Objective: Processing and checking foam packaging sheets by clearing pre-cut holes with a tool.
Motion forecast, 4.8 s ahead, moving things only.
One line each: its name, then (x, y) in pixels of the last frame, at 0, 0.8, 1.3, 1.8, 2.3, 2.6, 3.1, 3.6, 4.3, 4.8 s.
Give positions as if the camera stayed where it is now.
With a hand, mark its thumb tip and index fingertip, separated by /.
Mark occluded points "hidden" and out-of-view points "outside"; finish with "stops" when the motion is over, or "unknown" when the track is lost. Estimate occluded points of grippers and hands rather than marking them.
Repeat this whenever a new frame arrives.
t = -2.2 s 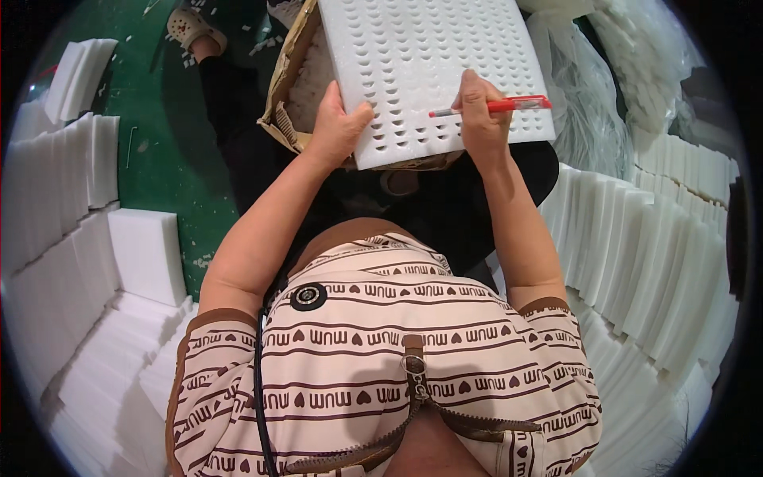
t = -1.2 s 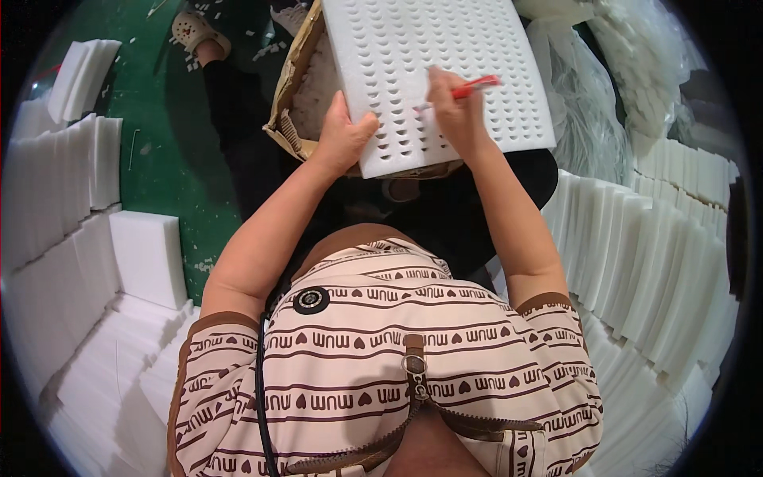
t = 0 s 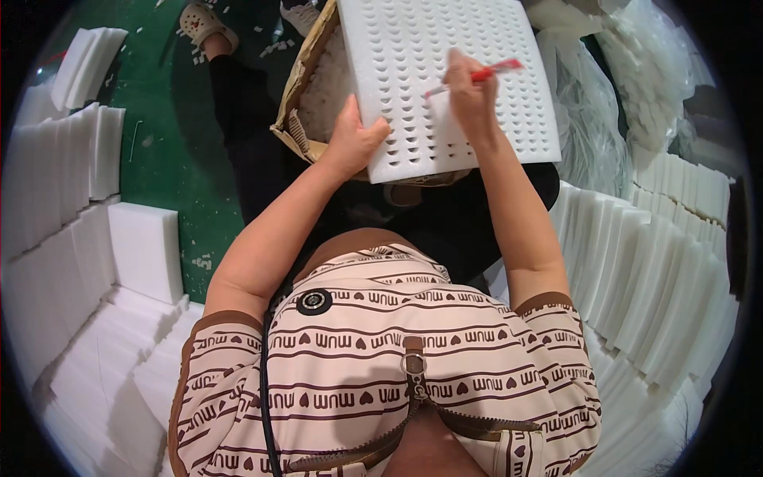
white perforated foam sheet: (445, 79) (457, 90) (455, 90) (454, 90) (453, 90) (453, 90) (451, 89) (456, 81) (455, 80) (457, 74)
red pen: (475, 78) (499, 105) (476, 88) (493, 97) (450, 107) (468, 115) (477, 108) (506, 109) (455, 129) (524, 91)
right hand: (446, 63)/(446, 90) (492, 74)/(481, 101) (448, 73)/(454, 103) (456, 76)/(458, 106) (440, 91)/(449, 116) (457, 90)/(459, 118) (444, 96)/(454, 127) (462, 90)/(461, 118) (435, 113)/(438, 131) (507, 62)/(493, 86)

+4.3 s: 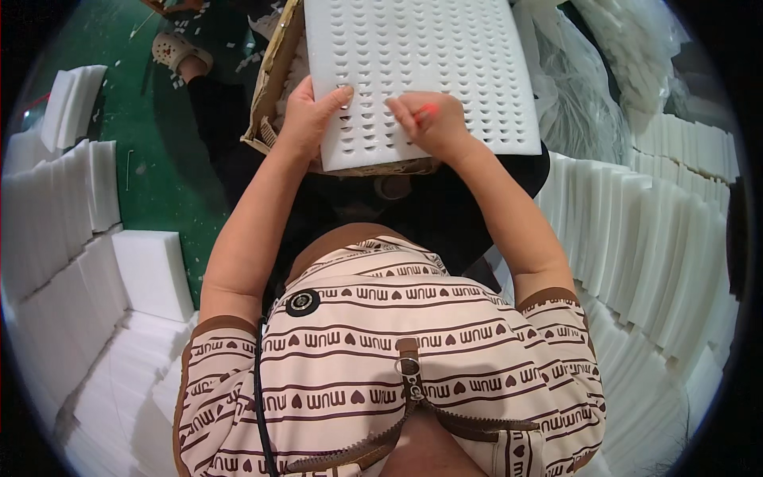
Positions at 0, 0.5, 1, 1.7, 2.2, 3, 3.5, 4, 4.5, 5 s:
white perforated foam sheet: (418, 64) (420, 59) (423, 62) (420, 61) (418, 61) (416, 61) (415, 61) (411, 60) (385, 29) outside
red pen: (426, 114) (491, 63) (431, 62) (469, 71) (427, 82) (467, 79) (488, 86) (501, 90) (558, 116) (522, 110)
right hand: (401, 102)/(409, 120) (466, 36)/(457, 64) (429, 60)/(436, 79) (443, 51)/(443, 76) (417, 74)/(429, 92) (411, 82)/(425, 99) (436, 81)/(445, 108) (459, 72)/(460, 103) (566, 87)/(538, 99) (530, 86)/(514, 72)

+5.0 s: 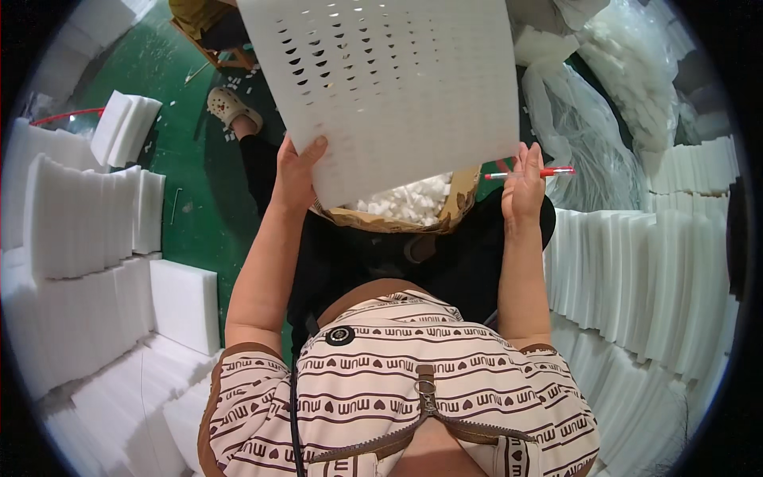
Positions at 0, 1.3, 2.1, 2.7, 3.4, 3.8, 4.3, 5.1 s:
white perforated foam sheet: (387, 74) (386, 40) (351, 71) (340, 86) (336, 90) (346, 75) (419, 35) (389, 11)
red pen: (531, 173) (485, 163) (470, 151) (460, 165) (454, 163) (466, 153) (479, 132) (520, 109)
left hand: (320, 141)/(320, 121) (364, 90)/(377, 75) (311, 78)/(343, 71) (261, 71)/(304, 46) (259, 64)/(302, 41) (325, 68)/(341, 50) (357, 102)/(361, 94) (314, 108)/(323, 85)
right hand: (535, 150)/(523, 138) (483, 138)/(463, 127) (454, 136)/(440, 132) (443, 153)/(430, 157) (432, 153)/(418, 153) (447, 135)/(434, 134) (476, 107)/(467, 105) (514, 85)/(501, 78)

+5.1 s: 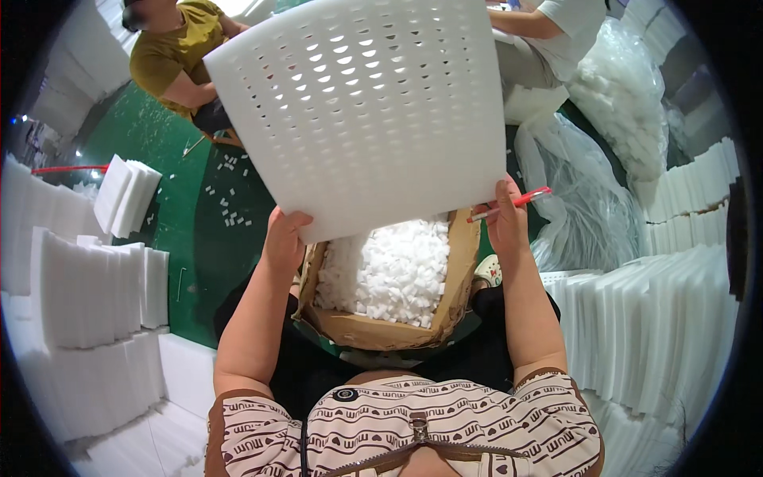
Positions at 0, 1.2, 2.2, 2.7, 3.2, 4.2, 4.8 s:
white perforated foam sheet: (372, 110) (404, 166) (397, 219) (405, 225) (388, 221) (632, 181) hidden
red pen: (510, 204) (525, 200) hidden hidden (490, 202) (676, 301) hidden
left hand: (305, 222)/(312, 194) (293, 216)/(293, 189) (401, 223)/(415, 199) (407, 235)/(429, 210) (388, 214)/(396, 194) (334, 178)/(359, 179) (347, 183)/(361, 183)
right hand: (503, 181)/(490, 169) (513, 185)/(498, 171) (449, 194)/(426, 183) (460, 189)/(436, 169) (475, 207)/(460, 208) (671, 277)/(667, 259) unknown

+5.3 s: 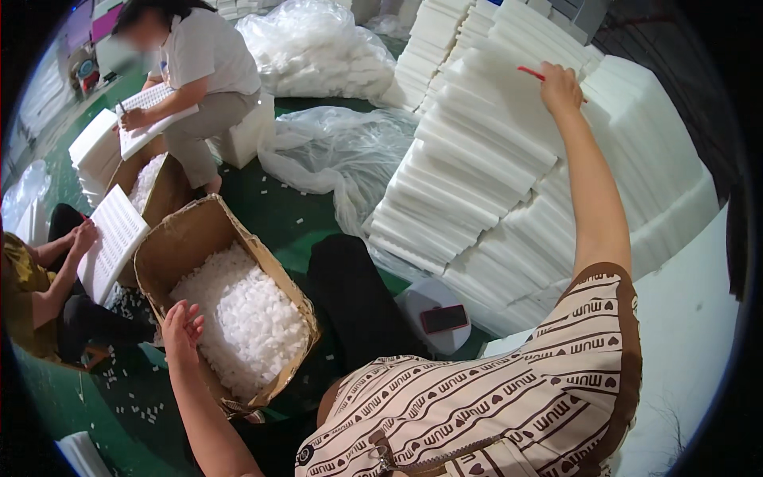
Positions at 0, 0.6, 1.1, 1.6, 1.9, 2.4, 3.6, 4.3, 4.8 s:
white perforated foam sheet: (534, 68) (518, 74) (513, 89) hidden hidden hidden hidden hidden hidden
red pen: (550, 81) (539, 84) (552, 79) (367, 148) (223, 235) (211, 281) (225, 282) (293, 175) (268, 178)
white pre-cut foam sheet: hidden hidden hidden hidden outside outside outside (205, 264) (205, 278)
left hand: (177, 307)/(182, 303) (188, 312)/(192, 309) (194, 312)/(198, 308) (212, 329)/(211, 325) outside outside unknown
right hand: (541, 80)/(547, 75) (523, 84)/(532, 68) (528, 82)/(541, 87) unknown

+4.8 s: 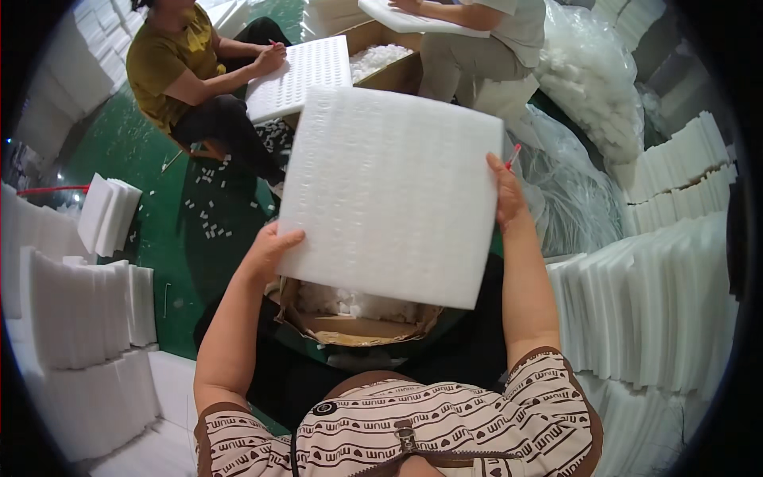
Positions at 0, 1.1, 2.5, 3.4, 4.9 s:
red pen: (510, 162) (510, 197) (549, 183) (447, 244) (454, 246)
white pre-cut foam sheet: (391, 193) (367, 181) (388, 172) (378, 233) (384, 244)
left hand: (301, 240)/(305, 231) (318, 244)/(323, 230) (276, 212)/(263, 195) (328, 261)/(330, 256) (337, 271)/(338, 262)
right hand: (489, 167)/(475, 164) (497, 175)/(493, 176) (530, 152)/(516, 145) (455, 213)/(430, 254) (426, 237)/(429, 256)

